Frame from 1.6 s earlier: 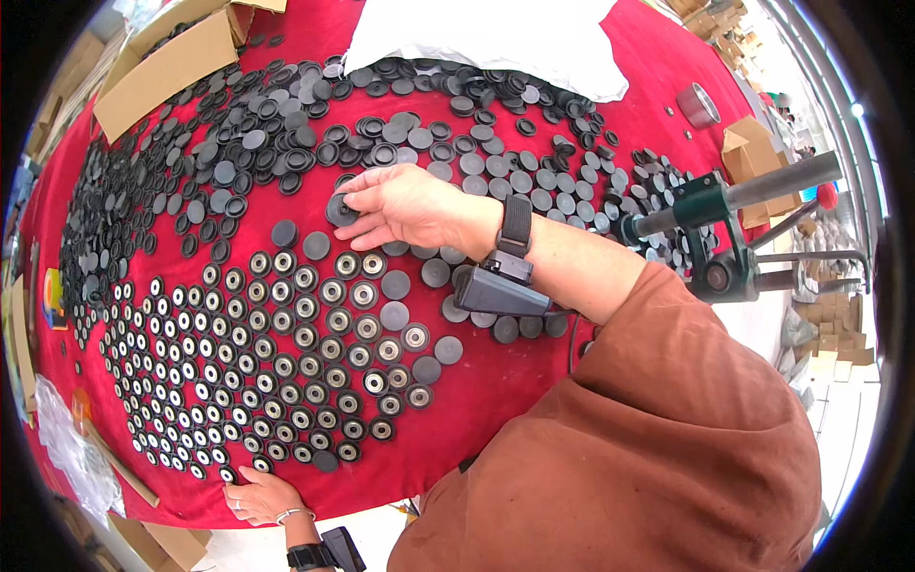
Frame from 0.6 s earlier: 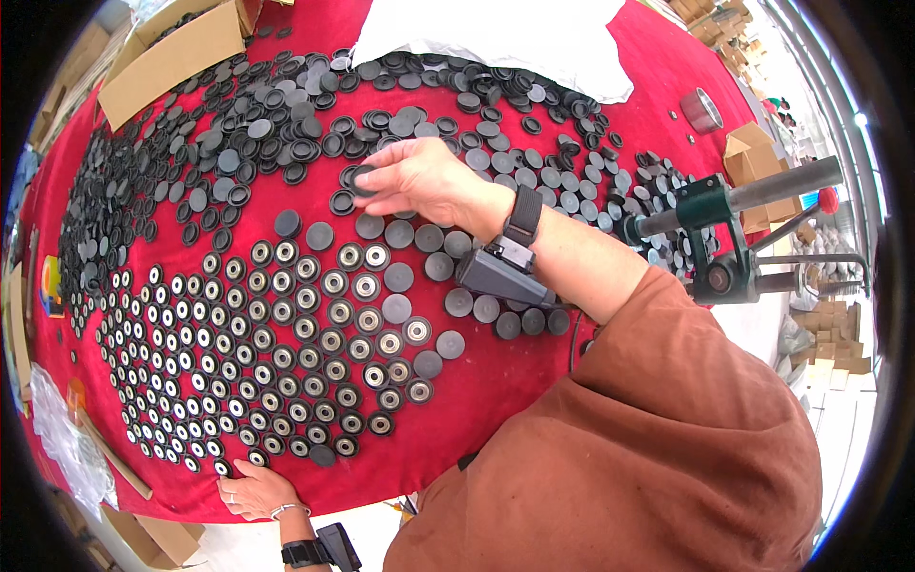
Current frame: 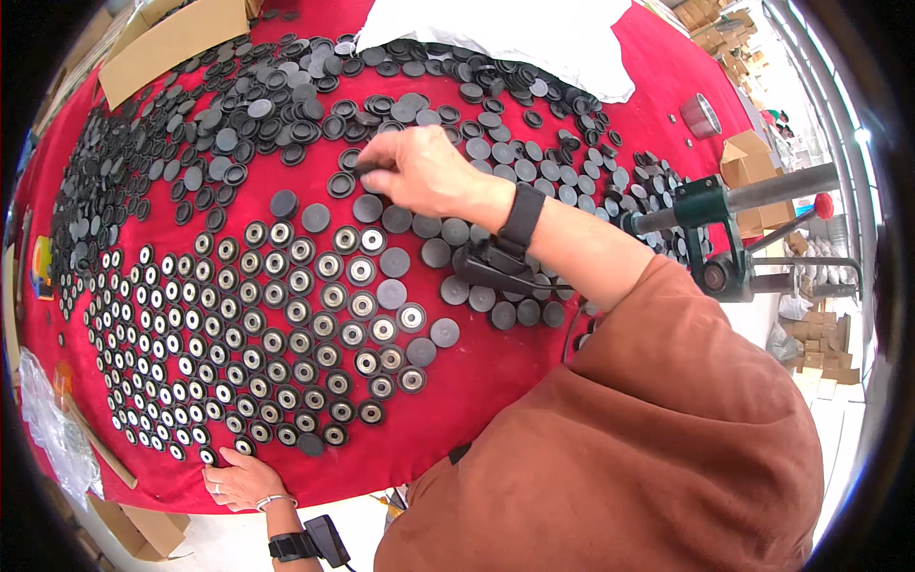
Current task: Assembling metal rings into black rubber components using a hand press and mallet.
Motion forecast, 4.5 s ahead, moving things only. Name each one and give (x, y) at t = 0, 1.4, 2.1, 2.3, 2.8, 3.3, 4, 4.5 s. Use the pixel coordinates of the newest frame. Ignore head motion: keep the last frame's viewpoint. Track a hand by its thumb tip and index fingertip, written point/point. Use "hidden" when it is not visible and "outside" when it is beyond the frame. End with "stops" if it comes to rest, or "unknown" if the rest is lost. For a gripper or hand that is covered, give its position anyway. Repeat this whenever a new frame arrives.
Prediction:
black rubber cap: hidden hidden hidden hidden (323, 89) (337, 225) (334, 240) hidden
right hand: (371, 182)/(365, 165) (394, 265)/(383, 243) (409, 127)/(404, 113) (355, 115)/(352, 97) (319, 101)/(332, 101) (342, 228)/(336, 215) (365, 267)/(361, 258) (323, 240)/(320, 227)

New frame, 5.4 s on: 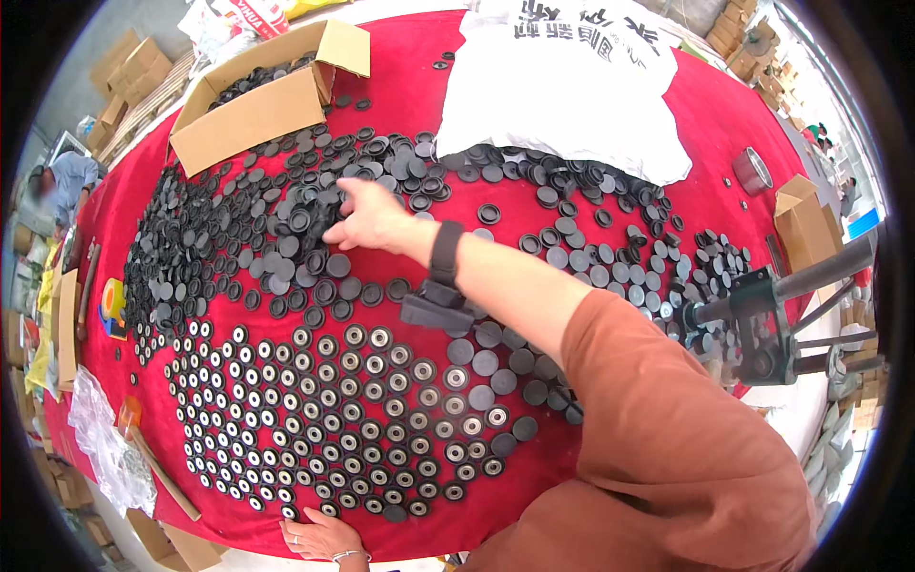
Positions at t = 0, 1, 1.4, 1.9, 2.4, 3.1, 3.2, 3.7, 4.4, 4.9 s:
black rubber cap: hidden hidden hidden hidden (427, 234) (488, 373) (492, 394) (484, 402) (488, 407) (493, 410)
right hand: (334, 229)/(342, 186) (369, 184)/(357, 178) (378, 179)/(381, 173) (364, 200)/(362, 191) (416, 232)/(414, 222) (502, 389)/(497, 376) (510, 408)/(500, 397) (517, 429)/(496, 414) (520, 436)/(500, 417) (386, 235)/(397, 222)

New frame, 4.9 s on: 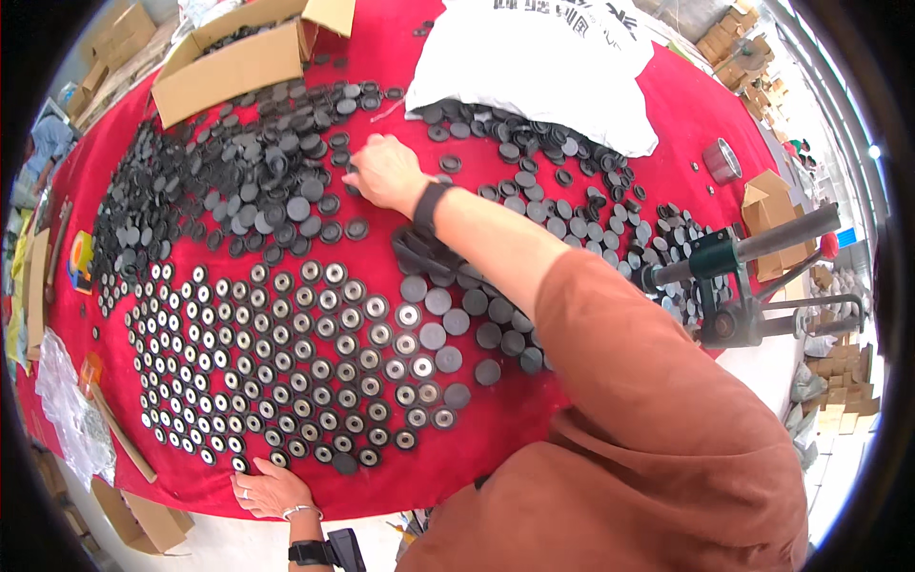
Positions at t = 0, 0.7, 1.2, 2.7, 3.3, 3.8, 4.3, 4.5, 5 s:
black rubber cap: (352, 172) (403, 320) (394, 309) (394, 313) hidden hidden hidden hidden hidden
black rubber cap: hidden hidden hidden (511, 184) (368, 306) stops
black rubber cap: hidden hidden hidden hidden hidden hidden hidden (560, 196) (474, 209)
right hand: (351, 177)/(363, 165) (413, 321)/(407, 312) (424, 335)/(404, 317) (510, 189)/(512, 185) (393, 323)/(371, 309) (387, 337)/(367, 312) (572, 198)/(587, 193) (556, 192)/(562, 184) (476, 212)/(470, 209)

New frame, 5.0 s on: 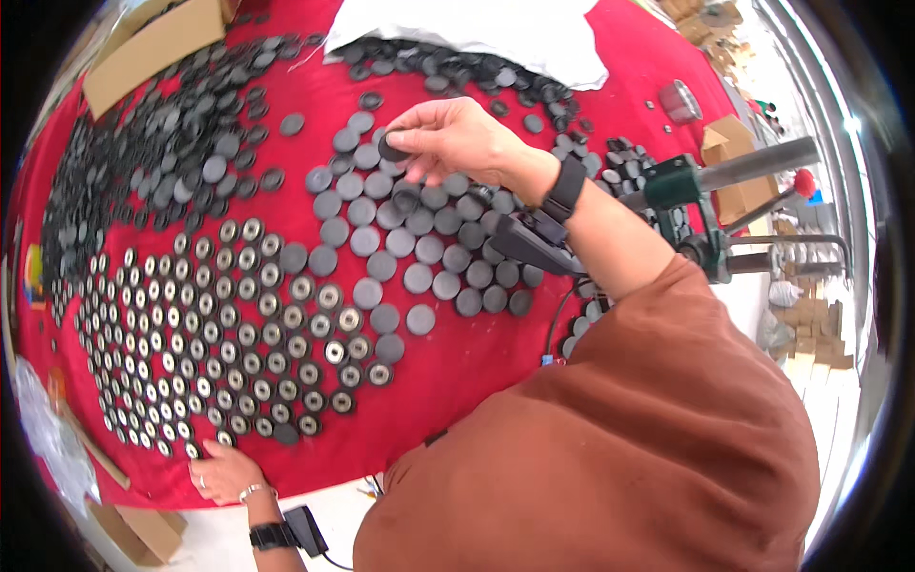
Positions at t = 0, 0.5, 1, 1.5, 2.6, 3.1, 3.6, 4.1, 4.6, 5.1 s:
black rubber cap: (393, 144) (353, 307) (345, 319) hidden hidden hidden hidden hidden hidden hidden
right hand: (394, 147)/(390, 146) (365, 312)/(346, 297) (375, 347)/(360, 329) (370, 350)/(367, 344) (387, 347)/(355, 327) (389, 220)/(397, 199) (303, 257)/(307, 232) (319, 280)/(307, 265) (309, 234)/(300, 195) (317, 174)/(318, 169)

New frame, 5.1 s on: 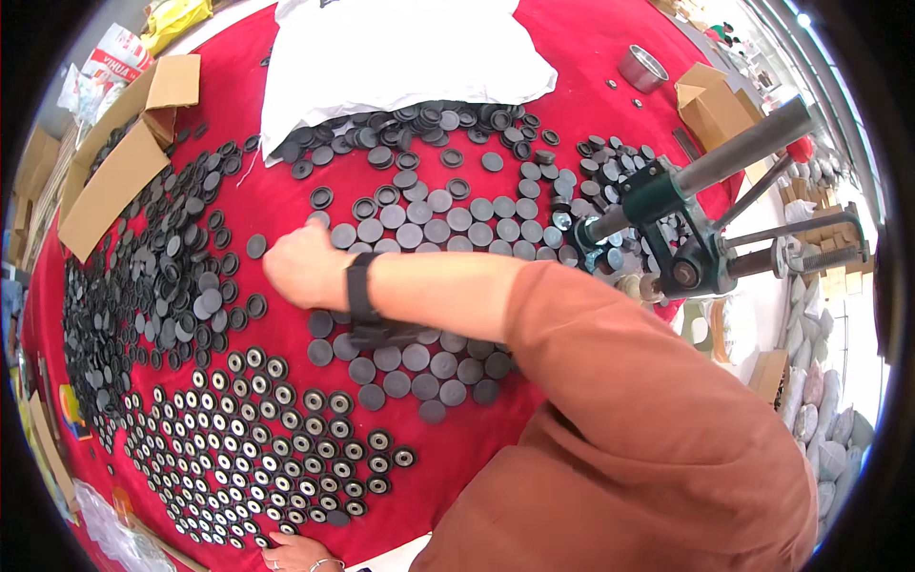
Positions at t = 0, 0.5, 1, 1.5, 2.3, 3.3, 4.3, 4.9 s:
right hand: (293, 283)/(293, 277) (454, 179)/(455, 151) (387, 181)/(385, 169) (252, 202)/(253, 188) (217, 240)/(222, 229) (269, 194)/(278, 188) (356, 153)/(339, 143) (291, 168)/(293, 152)

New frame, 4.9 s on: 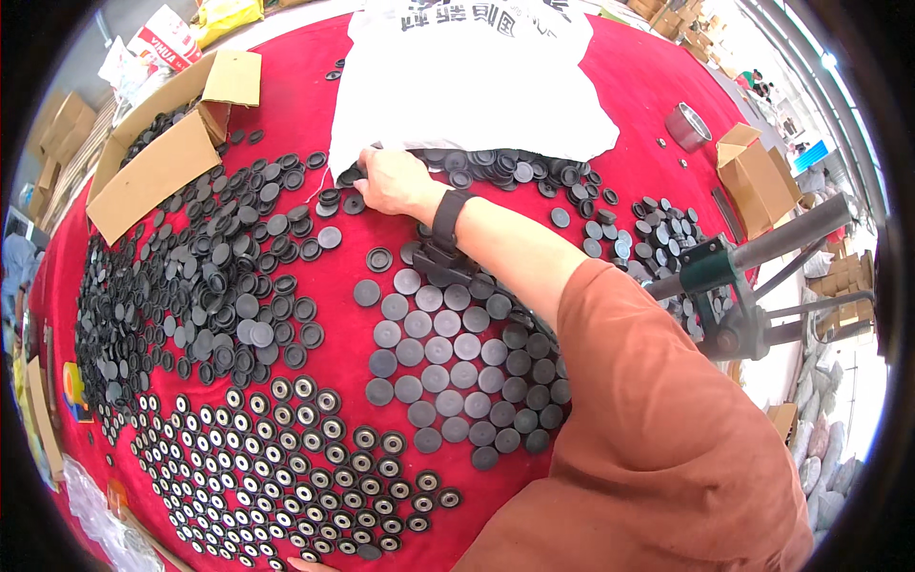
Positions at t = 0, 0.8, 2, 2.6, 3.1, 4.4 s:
handful of black rubber caps: hidden (351, 252) (403, 226) (449, 196) (396, 204) (452, 171)
right hand: (360, 191)/(363, 175) (351, 264)/(358, 243) (405, 237)/(406, 223) (428, 215)/(432, 198) (401, 213)/(392, 207) (450, 144)/(429, 160)

